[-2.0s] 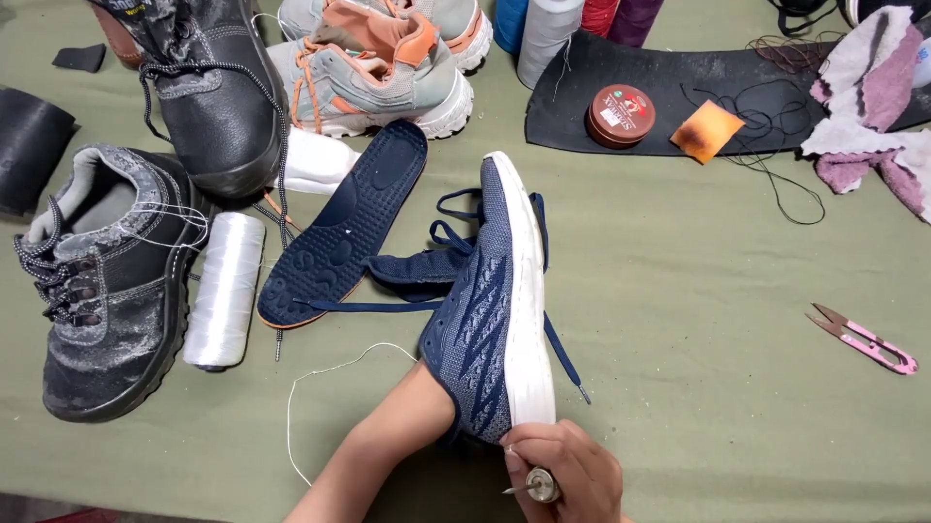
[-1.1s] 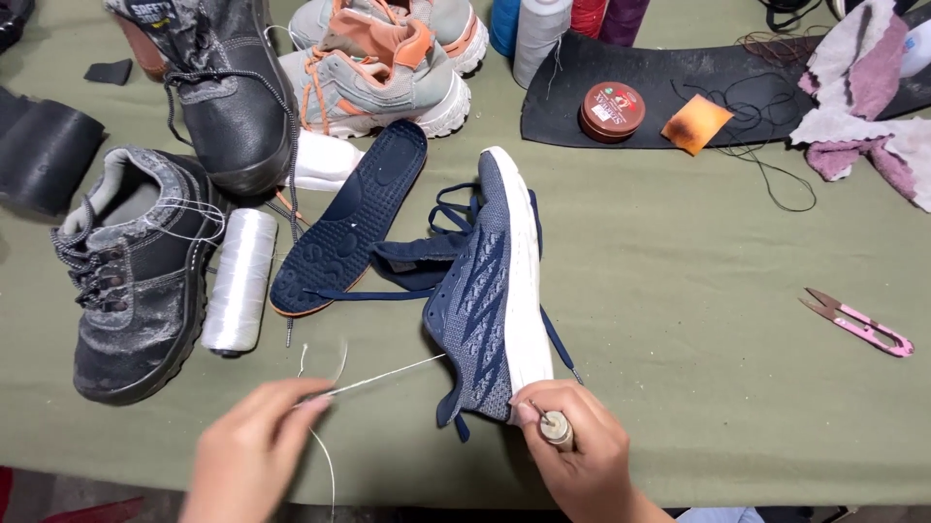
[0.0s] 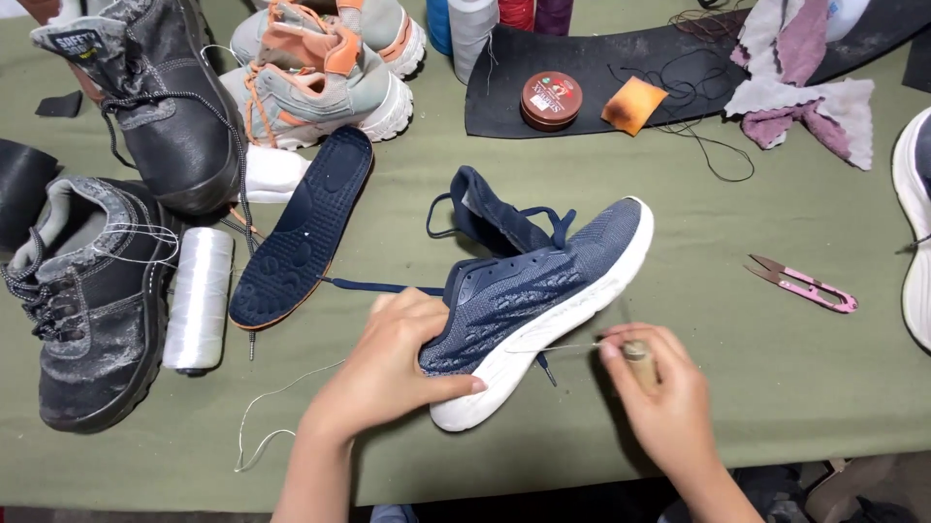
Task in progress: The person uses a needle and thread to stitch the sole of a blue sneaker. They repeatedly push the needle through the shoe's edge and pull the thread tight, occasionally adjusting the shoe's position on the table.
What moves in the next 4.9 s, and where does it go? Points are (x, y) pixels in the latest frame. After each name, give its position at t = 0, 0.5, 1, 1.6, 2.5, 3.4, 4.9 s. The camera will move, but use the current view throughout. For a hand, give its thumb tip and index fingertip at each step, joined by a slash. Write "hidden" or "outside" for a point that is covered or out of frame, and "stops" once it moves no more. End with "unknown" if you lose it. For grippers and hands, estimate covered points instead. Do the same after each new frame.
blue sneaker with white sole: (527, 302) (530, 303) (529, 305) (530, 305) (532, 304) (536, 296) (549, 299)
wooden-handled stitching awl: (637, 360) (545, 395) (537, 391) (538, 391) (571, 404) (570, 414) (555, 413)
left hand: (488, 389)/(421, 359) (484, 378)/(436, 369) (484, 375)/(434, 372) (484, 375)/(437, 369) (485, 374)/(440, 370) (492, 376)/(448, 378) (497, 380)/(473, 385)
right hand: (603, 353)/(601, 356) (568, 432)/(541, 388) (561, 425)/(527, 380) (558, 419)/(526, 375) (576, 436)/(527, 373) (592, 457)/(528, 385) (551, 427)/(517, 382)

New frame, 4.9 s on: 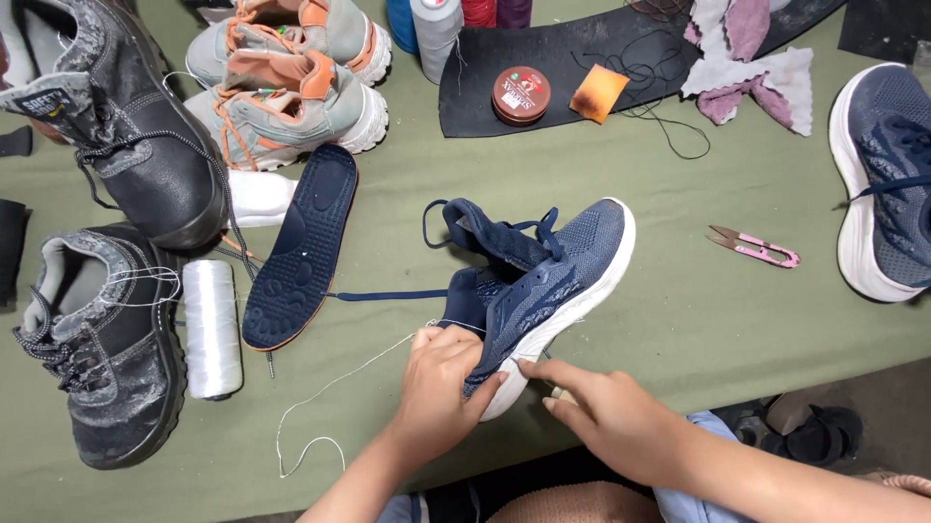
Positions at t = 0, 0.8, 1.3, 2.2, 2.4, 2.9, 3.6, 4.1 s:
left hand: (504, 370)/(484, 376) (505, 371)/(485, 374) (504, 370)/(486, 371) (506, 377)/(475, 381) (504, 374)/(467, 383) (497, 367)/(469, 376) (500, 373)/(471, 380) (498, 366)/(463, 377)
right hand: (554, 402)/(520, 366) (578, 403)/(522, 373) (560, 405)/(520, 374) (565, 418)/(540, 374) (576, 416)/(540, 378) (553, 397)/(527, 366) (558, 392)/(532, 383) (535, 397)/(514, 375)

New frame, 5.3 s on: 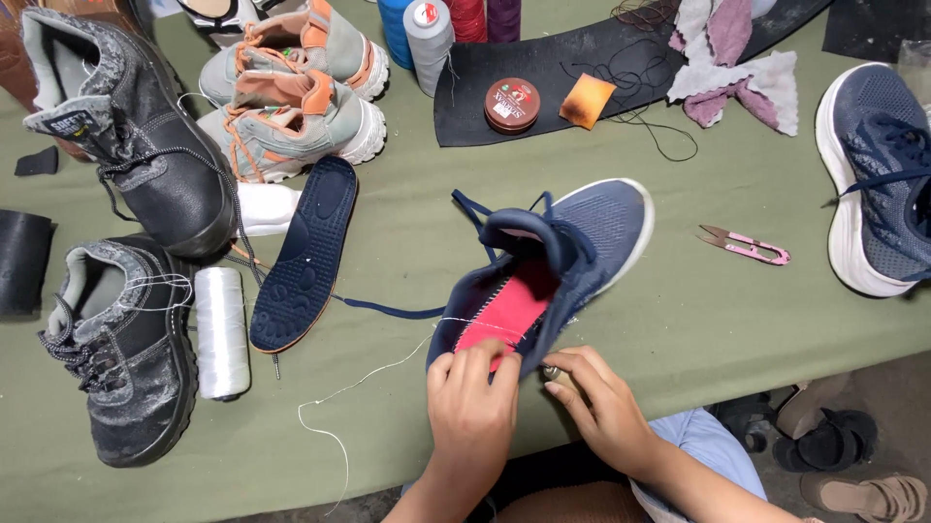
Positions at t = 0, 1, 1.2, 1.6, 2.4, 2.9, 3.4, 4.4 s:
blue sneaker with white sole: (541, 279) (533, 304) (534, 304) (536, 306) (534, 257) (541, 258) (541, 252) (543, 260)
wooden-handled stitching awl: (550, 373) (547, 387) hidden hidden hidden (533, 345) (525, 338) (526, 339)
length of white thread: (320, 401) (319, 398) (319, 397) (318, 397) (332, 382) (333, 378) (335, 378) (331, 385)
left hand: (506, 358)/(516, 364) (497, 387)/(507, 377) (495, 390)/(508, 376) (488, 378)/(495, 366) (483, 311)/(492, 319) (489, 307)/(481, 331) (479, 304)/(478, 326) (490, 310)/(498, 290)
right hand: (552, 387)/(546, 366) (554, 402)/(544, 388) (555, 404)/(544, 396) (548, 409)/(539, 398) (527, 339)/(520, 350) (525, 353)/(519, 348) (526, 354)/(509, 321) (528, 350)/(508, 329)

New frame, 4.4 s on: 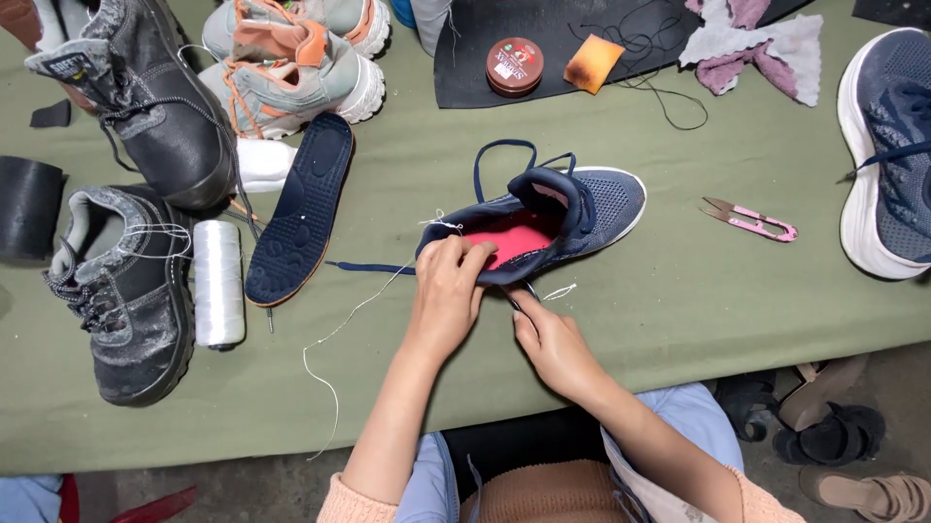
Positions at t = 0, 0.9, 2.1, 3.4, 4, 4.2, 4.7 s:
blue sneaker with white sole: (538, 225) (540, 226) (538, 230) (539, 219) (541, 211) (539, 214) (490, 157)
wooden-handled stitching awl: (516, 305) (520, 310) (515, 313) (517, 310) (517, 301) (519, 317) (592, 339)
length of white thread: (323, 340) (322, 343) (313, 346) (320, 342) (323, 347) (322, 351) (339, 327)
left hand: (482, 275)/(490, 254) (490, 277)/(499, 245) (490, 281)/(505, 247) (499, 269)/(502, 237) (506, 259)/(505, 216) (498, 257)/(503, 218) (459, 209)/(438, 220)
right hand: (517, 315)/(500, 294) (514, 322)/(503, 297) (520, 319)/(513, 293) (515, 319)/(509, 284) (519, 307)/(511, 276) (515, 323)/(504, 289) (586, 338)/(568, 288)

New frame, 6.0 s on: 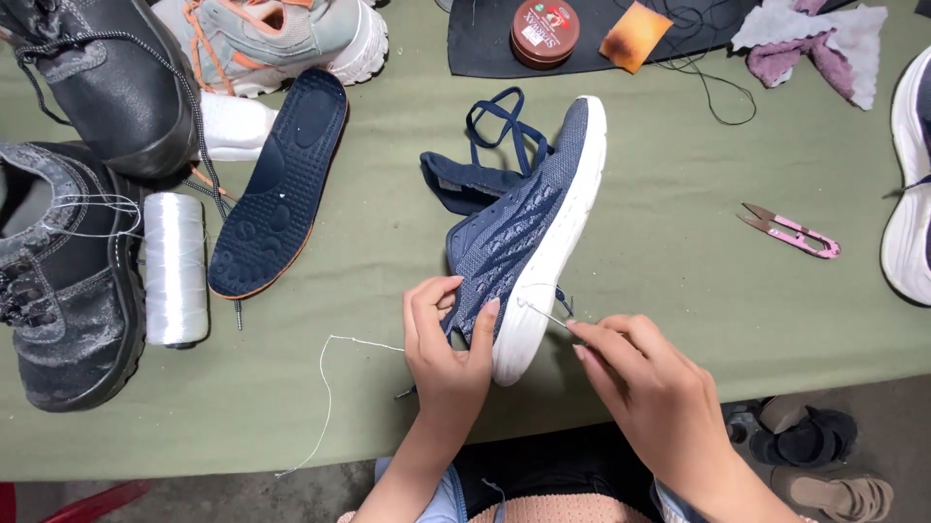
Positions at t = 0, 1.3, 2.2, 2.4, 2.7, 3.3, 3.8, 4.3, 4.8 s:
blue sneaker with white sole: (524, 232) (526, 230) (525, 230) (525, 229) (524, 229) (523, 230) (527, 232) (552, 237) (570, 243)
wooden-handled stitching awl: (573, 331) (578, 327) (572, 326) (573, 326) (579, 330) (567, 329) (570, 341) (580, 337) (624, 360)
left hand: (485, 302)/(460, 285) (504, 289)/(507, 292) (502, 288)/(504, 291) (502, 287)/(504, 290) (502, 287)/(504, 290) (503, 292)/(505, 294) (504, 296)/(505, 294) (554, 307)/(546, 305) (578, 316)/(571, 326)
right hand: (592, 351)/(577, 328) (589, 342)/(572, 325) (579, 338)/(563, 321) (578, 337)/(562, 318) (574, 337)/(560, 320) (573, 344)/(557, 325) (563, 343)/(552, 321) (580, 356)/(570, 297) (618, 368)/(593, 311)

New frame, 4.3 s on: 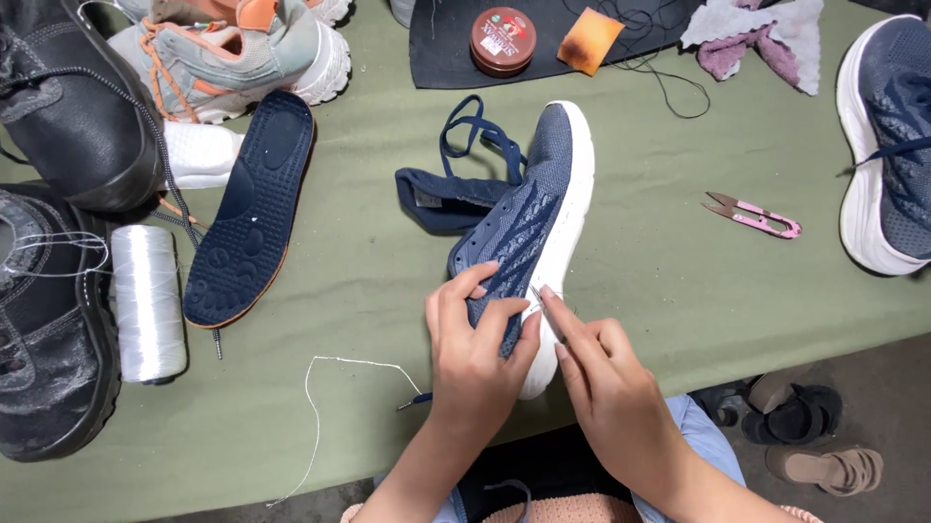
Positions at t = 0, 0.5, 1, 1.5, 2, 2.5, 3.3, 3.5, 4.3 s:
blue sneaker with white sole: (524, 240) (542, 245) (555, 247) (539, 246) (533, 245) (535, 245) (533, 244) (533, 244) (524, 243)
wooden-handled stitching awl: (561, 336) (606, 354) (605, 344) (605, 307) (608, 296) (605, 306) (609, 313) (608, 313) (590, 311)
left hand: (532, 309)/(524, 307) (556, 316)/(551, 325) (568, 322)/(565, 329) (538, 319)/(536, 325) (535, 318)/(529, 323) (537, 318)/(535, 323) (534, 317)/(537, 317) (534, 317)/(537, 317) (524, 315)/(527, 315)
right hand: (563, 355)/(548, 297) (601, 363)/(571, 309) (610, 362)/(606, 318) (627, 314)/(594, 302) (620, 304)/(586, 302) (648, 328)/(592, 301) (658, 337)/(593, 308) (653, 335)/(592, 304) (607, 324)/(570, 308)

